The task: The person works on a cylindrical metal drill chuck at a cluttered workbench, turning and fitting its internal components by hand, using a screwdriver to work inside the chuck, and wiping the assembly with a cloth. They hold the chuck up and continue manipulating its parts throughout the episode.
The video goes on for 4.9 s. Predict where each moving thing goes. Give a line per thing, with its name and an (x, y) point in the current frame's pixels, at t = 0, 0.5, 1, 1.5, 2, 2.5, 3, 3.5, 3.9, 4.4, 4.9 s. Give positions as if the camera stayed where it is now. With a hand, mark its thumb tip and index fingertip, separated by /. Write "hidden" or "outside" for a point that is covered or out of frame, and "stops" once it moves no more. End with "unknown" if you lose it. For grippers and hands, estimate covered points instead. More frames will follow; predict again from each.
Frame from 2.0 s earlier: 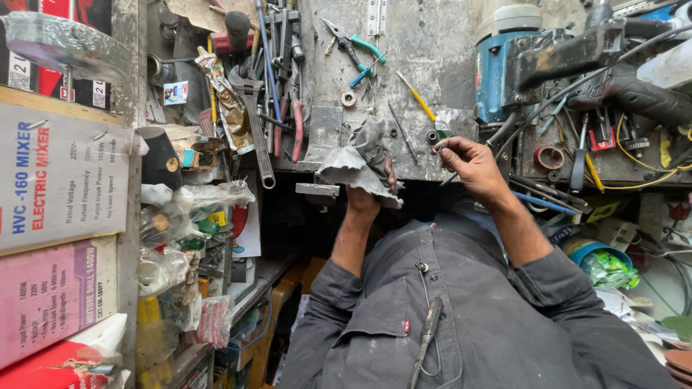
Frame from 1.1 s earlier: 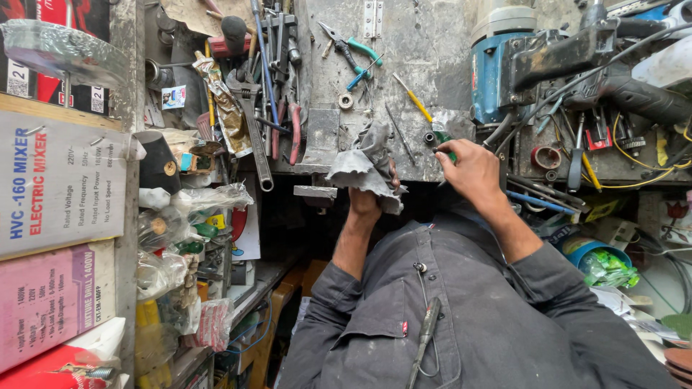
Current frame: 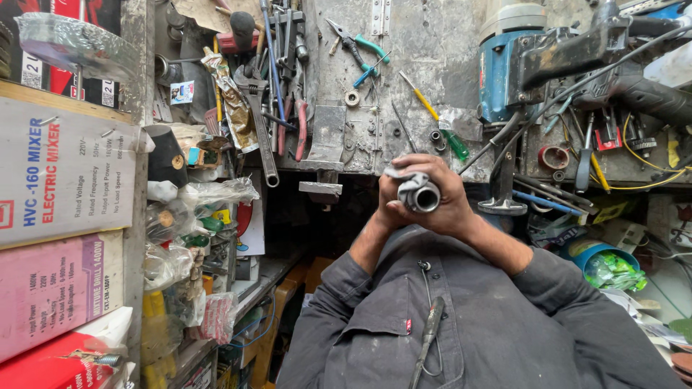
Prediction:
cylindrical metal drill chuck: (425, 199) (433, 207) (433, 206) (412, 154) (424, 211) (421, 199) (381, 137) (443, 139) (415, 125) (444, 132) (456, 142)
grey cloth rag: (409, 184) (415, 195) (416, 193) (433, 167) (419, 193) (427, 182) (403, 158) (454, 171) (418, 154) (423, 152) (477, 178)
left hand: (431, 192)/(425, 179) (435, 208)/(437, 174) (435, 207)/(435, 175) (440, 182)/(408, 136) (447, 214)/(425, 181) (450, 209)/(424, 172) (388, 160)/(390, 135) (447, 167)/(417, 126) (418, 141)/(414, 122) (431, 146)/(437, 139) (465, 171)/(461, 139)
right hand: (393, 207)/(401, 175) (403, 212)/(411, 191) (404, 209)/(412, 189) (417, 194)/(428, 136) (418, 240)/(428, 175) (435, 239)/(430, 164) (432, 198)/(421, 161) (448, 136)/(456, 109) (428, 173)/(434, 125) (445, 160)/(449, 127) (497, 147)/(469, 125)

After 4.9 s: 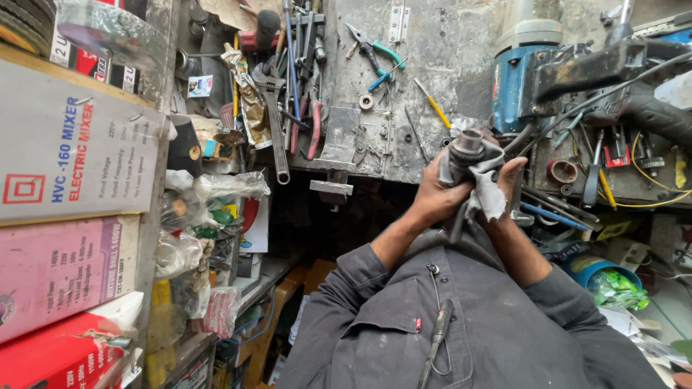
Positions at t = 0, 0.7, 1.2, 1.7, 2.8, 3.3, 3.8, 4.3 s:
cylindrical metal drill chuck: (466, 151) (458, 149) (462, 154) (467, 138) (443, 154) (445, 171) (449, 160) (466, 164)
grey cloth rag: (486, 188) (472, 192) (484, 179) (481, 158) (458, 193) (446, 192) (452, 205) hidden
left hand: (474, 181)/(471, 148) (464, 179)/(465, 153) (437, 153)/(465, 143) (452, 156)/(451, 158) (427, 152)/(425, 121) (445, 152)/(437, 140) (465, 163)/(458, 151) (482, 159)/(469, 149)
right hand: (507, 158)/(479, 136) (499, 146)/(468, 133) (528, 142)/(484, 125) (462, 160)/(453, 151) (463, 158)/(440, 165) (470, 160)/(447, 164) (456, 190)/(442, 180) (455, 175)/(467, 169)

